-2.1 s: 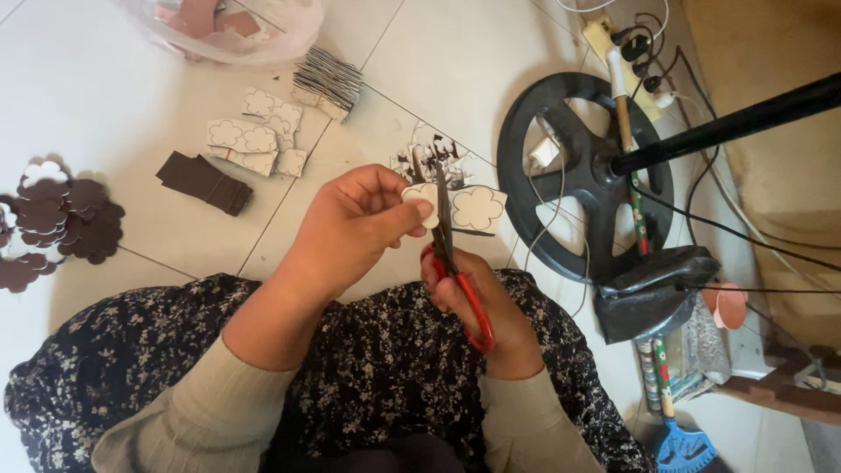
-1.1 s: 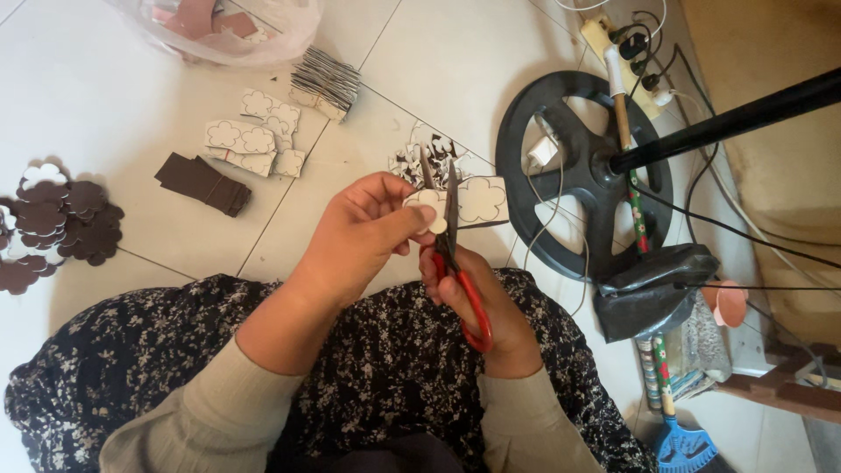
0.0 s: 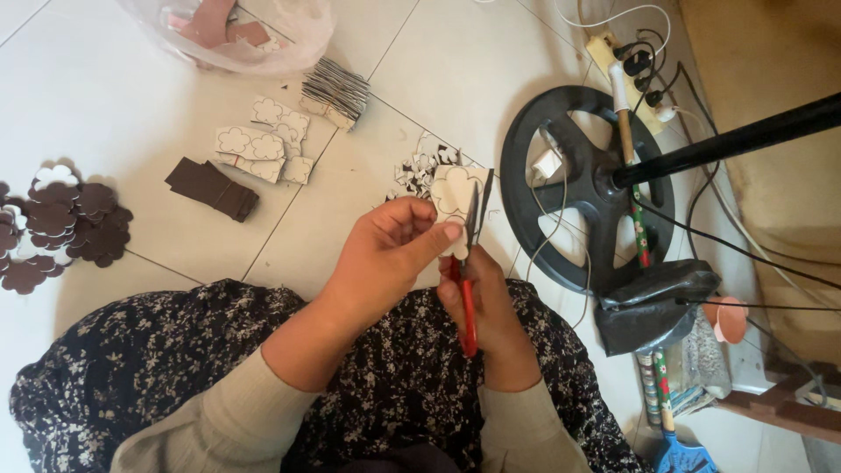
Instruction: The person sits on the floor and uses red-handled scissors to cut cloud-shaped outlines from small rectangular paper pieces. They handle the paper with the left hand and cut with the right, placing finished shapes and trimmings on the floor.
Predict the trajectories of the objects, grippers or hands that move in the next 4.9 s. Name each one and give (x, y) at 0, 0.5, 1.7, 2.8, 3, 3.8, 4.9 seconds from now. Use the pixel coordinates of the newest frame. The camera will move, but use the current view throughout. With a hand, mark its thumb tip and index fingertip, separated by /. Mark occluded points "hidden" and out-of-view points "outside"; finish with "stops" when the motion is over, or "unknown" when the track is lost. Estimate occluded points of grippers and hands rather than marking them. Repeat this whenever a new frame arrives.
white paper flower cutout: (452, 236) (459, 242) (462, 246) (449, 251) (449, 250) (439, 221) (425, 208)
left hand: (450, 227)/(443, 229) (461, 240)/(447, 246) (461, 242)/(452, 246) (448, 245)/(451, 246) (449, 243)/(448, 244) (452, 234)/(452, 226) (430, 219)/(431, 219)
right hand: (444, 283)/(437, 252) (451, 290)/(433, 259) (454, 289)/(439, 261) (444, 289)/(440, 277) (445, 289)/(441, 283) (440, 275)/(443, 271) (433, 265)/(430, 271)

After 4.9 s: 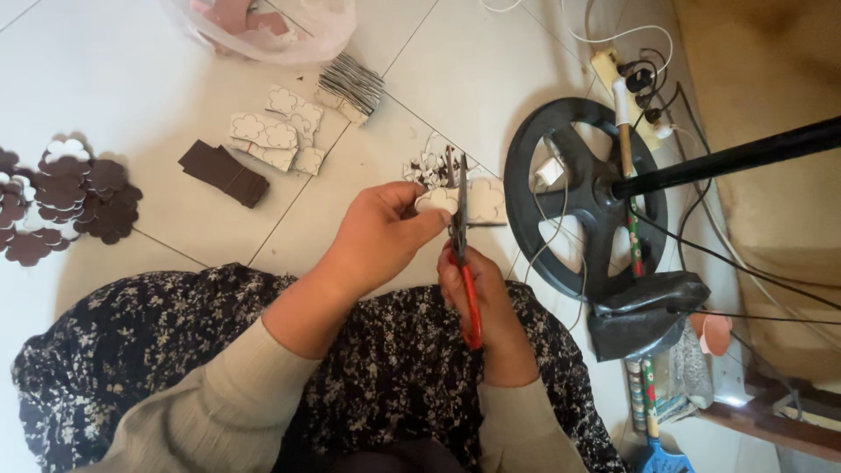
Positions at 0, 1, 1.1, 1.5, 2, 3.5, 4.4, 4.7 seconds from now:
white paper flower cutout: (438, 205) (444, 197) (440, 190) (441, 198) (439, 197) (420, 207) (446, 225) (454, 230)
left hand: (442, 215)/(443, 216) (451, 214)/(442, 217) (447, 202)/(440, 209) (446, 211)/(447, 212) (445, 210)/(444, 211) (422, 220)/(425, 221) (444, 226)/(441, 216) (453, 230)/(452, 224)
right hand: (441, 261)/(435, 267) (445, 257)/(435, 263) (443, 257)/(434, 262) (446, 259)/(436, 269) (448, 260)/(438, 269) (437, 280)/(434, 287) (465, 286)/(434, 262) (462, 280)/(441, 276)

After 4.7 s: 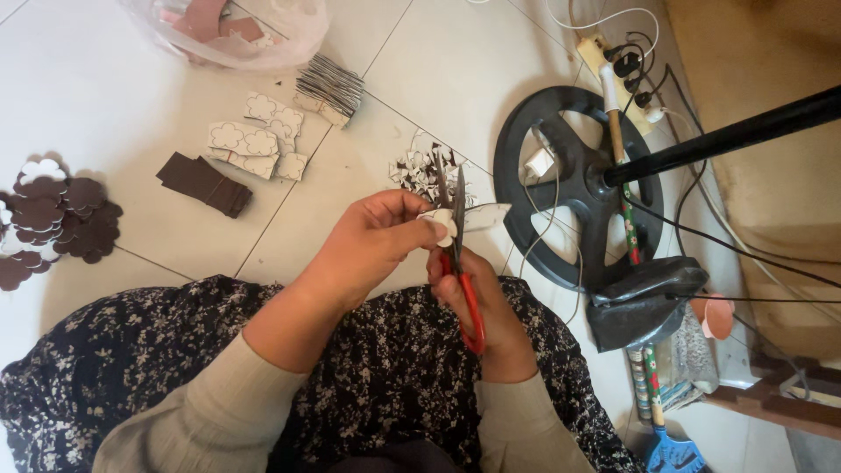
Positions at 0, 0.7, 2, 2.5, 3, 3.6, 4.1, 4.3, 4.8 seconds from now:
red-handled scissors: (457, 258) (456, 258) (441, 259) (471, 233) (513, 227) (441, 247) stops
white paper flower cutout: (438, 227) (434, 228) (406, 229) (412, 216) (438, 227) (419, 192) (421, 192) (421, 192) (417, 197)
left hand: (436, 227)/(436, 221) (432, 229)/(429, 220) (410, 223)/(407, 226) (412, 230)/(412, 215) (435, 242)/(428, 246) (416, 204)/(411, 211) stops
right hand: (447, 279)/(429, 275) (440, 274)/(437, 278) (429, 282)/(434, 291) (441, 243)/(447, 251) (459, 238)/(474, 244) (429, 259)/(412, 262) (431, 258)/(417, 263) (429, 257)/(418, 263) (428, 262)/(423, 270)

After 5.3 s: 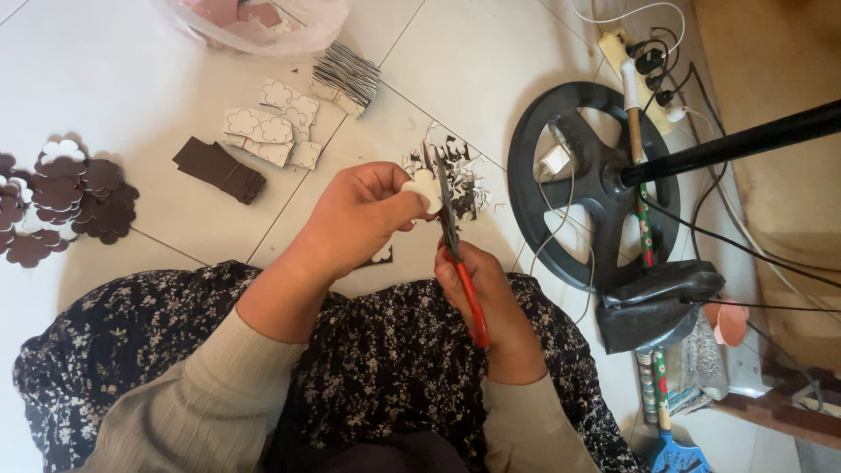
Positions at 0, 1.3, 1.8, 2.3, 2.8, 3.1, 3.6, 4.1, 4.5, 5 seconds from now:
red-handled scissors: (452, 244) (457, 244) (458, 246) (456, 247) (455, 247) (457, 254) (466, 263) (469, 262) (469, 255) (468, 252)
white paper flower cutout: (422, 192) (437, 181) (437, 181) (430, 185) (429, 189) (434, 198) (450, 226) (452, 227) (454, 221) (450, 217)
left hand: (423, 200)/(417, 207) (442, 195)/(433, 212) (439, 196)/(432, 210) (434, 199)/(430, 214) (435, 201)/(431, 215) (435, 201)/(428, 188) (450, 225)/(447, 219) (452, 224)/(445, 220) (454, 216)/(445, 215) (449, 214)/(445, 209)
right hand: (438, 263)/(434, 270) (438, 251)/(428, 254) (440, 256)/(431, 259) (440, 262)/(433, 269) (443, 264)/(434, 273) (446, 276)/(437, 279) (469, 288)/(432, 264) (468, 284)/(442, 281) (457, 272)/(434, 251) (453, 265)/(438, 255)

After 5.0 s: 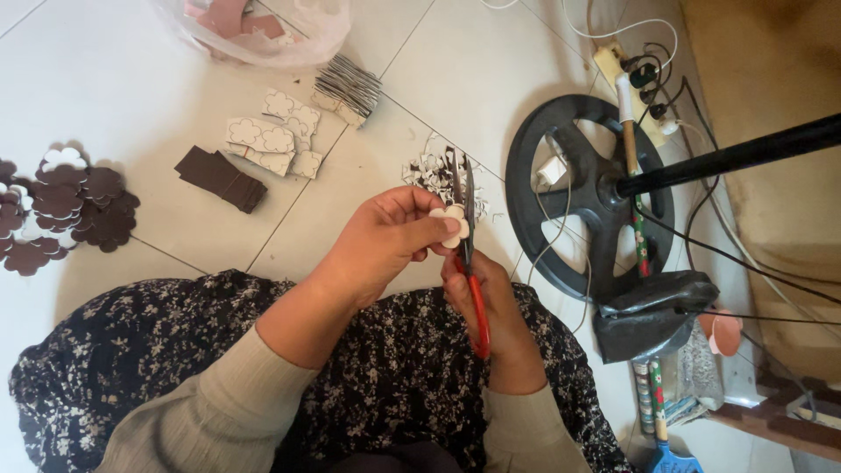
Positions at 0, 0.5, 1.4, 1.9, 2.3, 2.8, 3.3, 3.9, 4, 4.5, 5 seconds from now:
red-handled scissors: (468, 260) (461, 260) (460, 254) (458, 252) (454, 252) (454, 244) (484, 225) (485, 226) (485, 225) (471, 226) (469, 225)
white paper flower cutout: (449, 225) (434, 224) (436, 205) (433, 201) (429, 196) (416, 192) (262, 194) (33, 197) outside hidden hidden
brown-backed paper piece with flower outline: hidden hidden hidden hidden hidden (370, 270) (370, 270) (370, 270) (370, 270) (384, 270) (445, 258)
left hand: (449, 222)/(445, 217) (442, 212)/(440, 214) (448, 220)/(445, 213) (443, 213)/(441, 217) (435, 209)/(439, 209) (414, 199)/(417, 211) (381, 213)/(372, 202) (101, 151)/(33, 136) (136, 169)/(19, 149) (378, 262)/(366, 227) (449, 221)/(447, 220)
right hand: (453, 273)/(437, 263) (443, 276)/(443, 283) (442, 266)/(436, 272) (443, 260)/(433, 269) (440, 261)/(432, 272) (444, 253)/(439, 278) (487, 207)/(461, 238) (482, 205)/(459, 238) (482, 207)/(458, 240) (456, 214)/(447, 249) (434, 223)/(441, 223)

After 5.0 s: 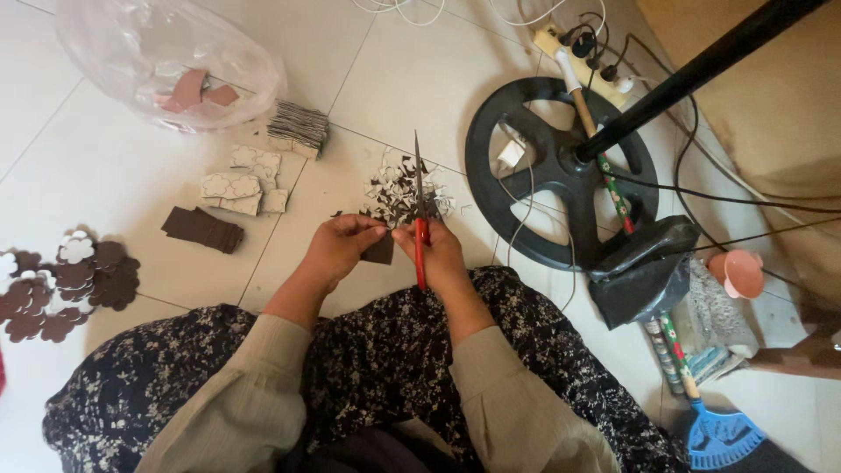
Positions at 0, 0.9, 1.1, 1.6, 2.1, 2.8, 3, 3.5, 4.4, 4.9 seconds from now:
red-handled scissors: (422, 218) (461, 206) (462, 208) (416, 230) (397, 241) (399, 242) (398, 240) (402, 238) (401, 246) (401, 247)
brown-backed paper piece with flower outline: (378, 247) (390, 193) (398, 208) (347, 181) (335, 173) (349, 182) (351, 179) (345, 180) (342, 192) (347, 199)
left hand: (397, 218)/(398, 218) (387, 214)/(388, 200) (394, 229)/(390, 203) (366, 193)/(353, 173) (354, 183)/(342, 181) (370, 195)/(358, 195) (370, 196)/(358, 196) (369, 191)/(355, 191) (362, 200)/(352, 196) (370, 199)/(365, 198)
right hand: (386, 223)/(397, 223) (422, 222)/(430, 223) (417, 227)/(439, 225) (394, 237)/(402, 246) (384, 248)/(383, 261) (382, 245)/(381, 256) (381, 242)/(377, 251) (385, 243)/(385, 257) (385, 256)/(397, 270) (386, 258)/(393, 269)

